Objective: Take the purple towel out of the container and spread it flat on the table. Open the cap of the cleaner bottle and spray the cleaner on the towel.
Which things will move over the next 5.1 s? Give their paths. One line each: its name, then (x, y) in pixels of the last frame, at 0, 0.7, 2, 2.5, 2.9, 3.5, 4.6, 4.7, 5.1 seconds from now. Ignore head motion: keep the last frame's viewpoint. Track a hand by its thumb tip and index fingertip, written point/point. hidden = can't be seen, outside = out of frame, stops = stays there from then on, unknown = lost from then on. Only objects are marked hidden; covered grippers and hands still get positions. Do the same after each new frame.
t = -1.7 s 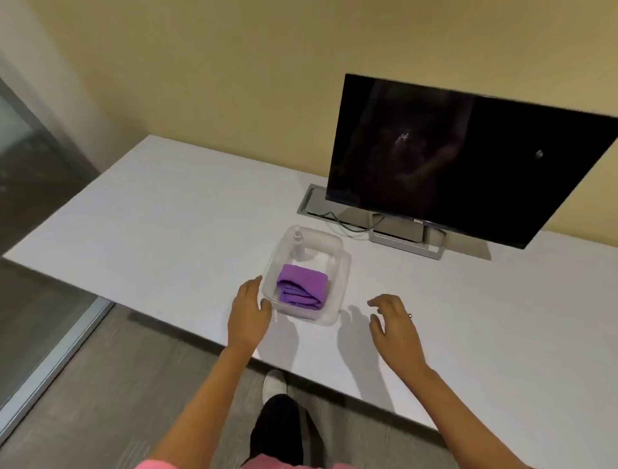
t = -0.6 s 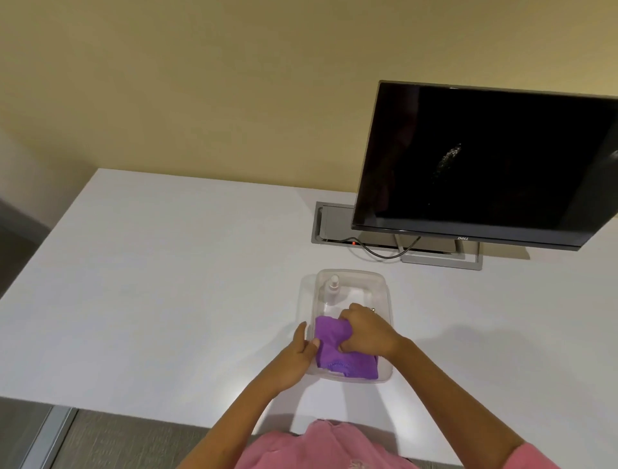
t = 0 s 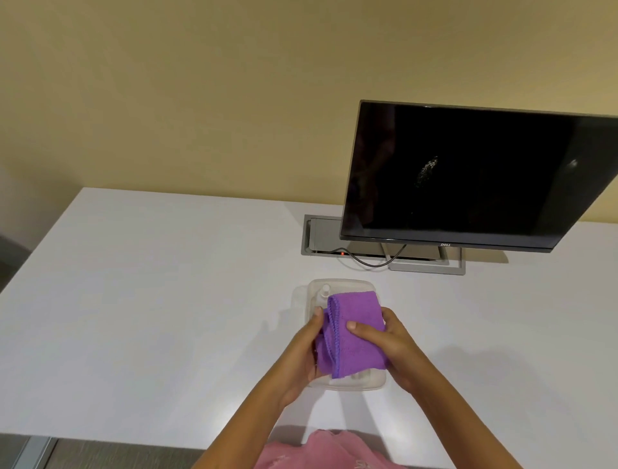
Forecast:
purple towel: (351, 335) (362, 328) (484, 381) (452, 367) stops
small white spray bottle: (323, 296) (323, 296) (323, 296) (323, 296) (323, 296) (323, 296) (406, 323) (417, 323) (483, 327)
small clear bottle cap: (325, 289) (325, 289) (325, 289) (325, 289) (325, 289) hidden hidden hidden (483, 318)
left hand: (327, 310)/(344, 315) (335, 314)/(332, 299) (437, 318)/(436, 319) (408, 322)/(407, 314) (423, 306)/(418, 284) (333, 293)/(335, 282) (402, 310)/(398, 313) (414, 310)/(409, 314) (488, 315)/(478, 324)
right hand: (348, 325)/(361, 308) (408, 294)/(368, 303) (512, 330)/(506, 333) (485, 328)/(479, 322) (473, 318)/(474, 300) (342, 307)/(339, 285) (409, 328)/(401, 310) (420, 326)/(415, 311) (486, 331)/(484, 318)

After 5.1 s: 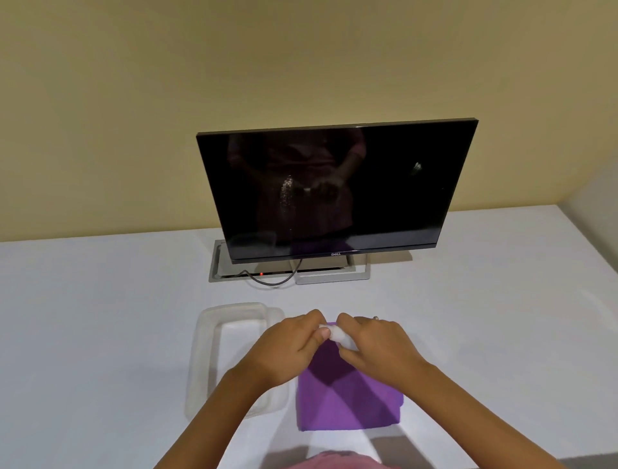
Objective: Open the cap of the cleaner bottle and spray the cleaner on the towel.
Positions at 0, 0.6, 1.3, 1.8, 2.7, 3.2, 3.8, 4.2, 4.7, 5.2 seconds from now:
purple towel: (350, 379) (350, 379) (350, 379) (350, 379) (360, 377) (361, 376) (364, 369) stops
small white spray bottle: (342, 337) (454, 331) (472, 335) (468, 336) (460, 346) (382, 352) (378, 338) (391, 332) (470, 314) (464, 330)
small clear bottle cap: (323, 331) (370, 331) (407, 331) stops
left hand: (327, 327)/(321, 337) (396, 339)/(397, 336) (416, 337)/(409, 311) (318, 338)/(296, 335) (338, 341)/(343, 344) (335, 325)/(347, 335) (336, 324)/(346, 333) (332, 326)/(343, 335) (332, 333)/(338, 340) (332, 341)/(337, 346)
right hand: (338, 341)/(340, 327) (443, 334)/(452, 333) (461, 341)/(467, 331) (460, 341)/(465, 331) (438, 314)/(422, 311) (382, 360)/(361, 333) (379, 342)/(361, 319) (388, 339)/(376, 315) (461, 312)/(465, 311) (460, 326)/(458, 323)

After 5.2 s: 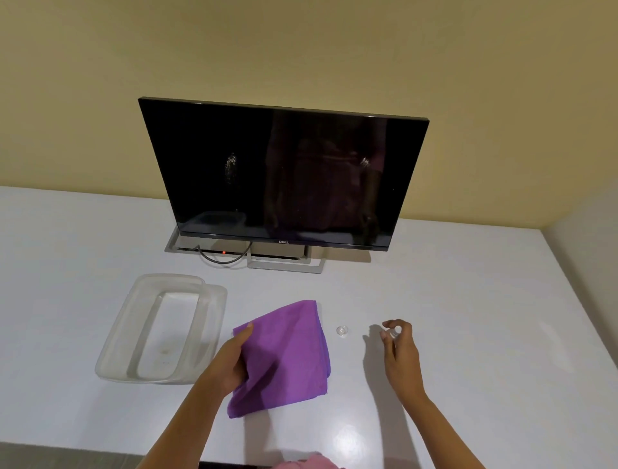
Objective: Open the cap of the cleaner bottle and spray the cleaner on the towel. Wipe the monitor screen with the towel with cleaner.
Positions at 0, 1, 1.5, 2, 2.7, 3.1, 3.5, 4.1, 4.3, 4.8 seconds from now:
purple towel: (283, 358) (193, 317) (124, 293) (176, 179) (215, 169) (189, 158) (211, 178) (173, 154) (178, 159) (167, 159)
small white spray bottle: (392, 337) (379, 340) stops
left hand: (256, 325)/(265, 332) (217, 266)/(232, 274) (148, 189)/(159, 195) (132, 73)/(136, 75) (152, 85)/(169, 118) (150, 86)/(172, 119) (148, 89)/(165, 110) (143, 89)/(169, 108) (145, 89)/(171, 109) (147, 90)/(173, 114)
right hand: (388, 333)/(386, 329) (279, 277)/(281, 269) (141, 243)/(151, 244) (198, 152)/(194, 153) (197, 154)/(239, 132) (175, 157)/(174, 120) (208, 172)/(217, 137) (159, 154)/(147, 113) (164, 164)/(153, 124) (152, 154)/(154, 117)

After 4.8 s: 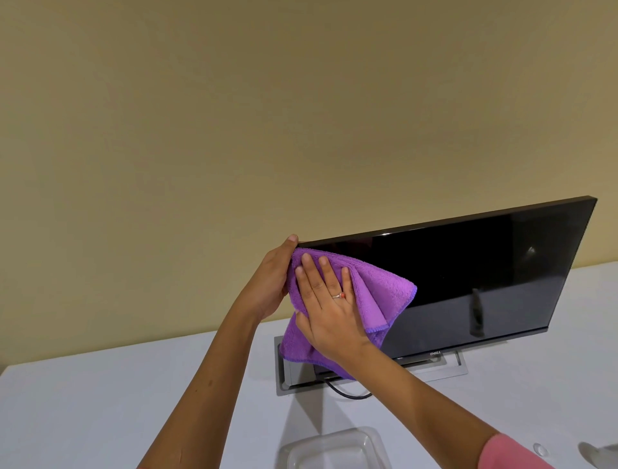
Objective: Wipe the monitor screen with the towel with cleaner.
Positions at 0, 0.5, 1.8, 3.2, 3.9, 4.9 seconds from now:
purple towel: (345, 309) (395, 297) (483, 278) (548, 284) (563, 273) (562, 288)
left hand: (297, 235)/(323, 252) (298, 234)/(324, 247) (386, 237)/(369, 222) (449, 245)/(433, 215) (467, 243)/(456, 212) (467, 240)/(460, 212)
right hand: (301, 301)/(304, 261) (366, 280)/(386, 240) (457, 262)/(485, 224) (500, 279)/(521, 237) (551, 256)/(570, 223) (533, 267)/(549, 238)

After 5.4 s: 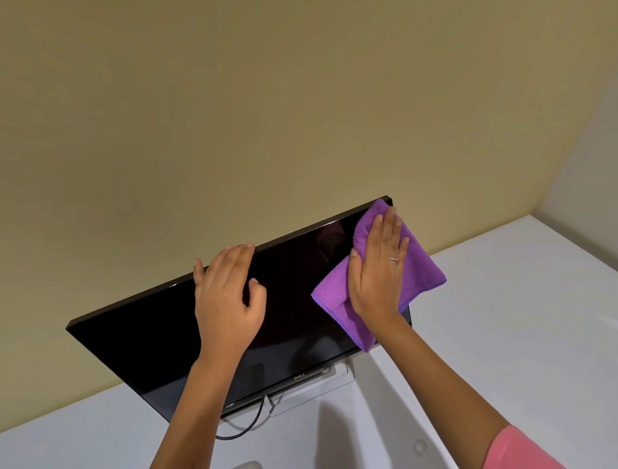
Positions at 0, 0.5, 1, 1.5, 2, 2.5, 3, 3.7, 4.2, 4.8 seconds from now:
purple towel: (379, 276) (390, 320) (333, 322) (368, 317) (263, 358) (286, 354) (201, 375) (190, 393) (206, 397) (243, 390)
left hand: (250, 279)/(250, 247) (243, 288)/(248, 248) (238, 297)/(246, 247) (188, 310)/(201, 263) (110, 333)/(122, 293) (81, 349)/(102, 302) (98, 341)/(119, 297) (80, 352)/(100, 306) stops
right hand: (359, 248)/(382, 217) (371, 297)/(388, 267) (290, 325)/(283, 287) (347, 291)/(365, 259) (223, 358)/(218, 320) (275, 322)/(294, 294) (149, 383)/(135, 349) (155, 391)/(137, 356) (169, 415)/(147, 385) (241, 357)/(259, 329)

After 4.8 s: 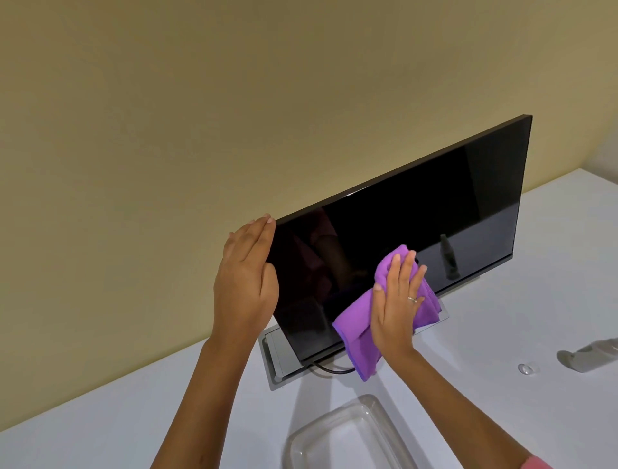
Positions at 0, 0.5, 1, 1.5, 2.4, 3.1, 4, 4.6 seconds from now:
purple towel: (387, 309) (366, 315) (426, 270) (433, 278) (491, 252) (501, 231) (474, 292) (483, 275)
left hand: (254, 265)/(267, 219) (255, 264)/(267, 219) (275, 263)/(275, 217) (343, 237)/(345, 190) (385, 220)/(384, 173) (378, 228)/(382, 174) (387, 224)/(383, 174) (344, 238)/(347, 188)
right hand: (380, 280)/(398, 251) (334, 312)/(340, 278) (425, 233)/(456, 210) (404, 270)/(419, 236) (496, 219)/(521, 205) (495, 202)/(522, 180) (465, 264)/(477, 259) (495, 242)/(510, 227)

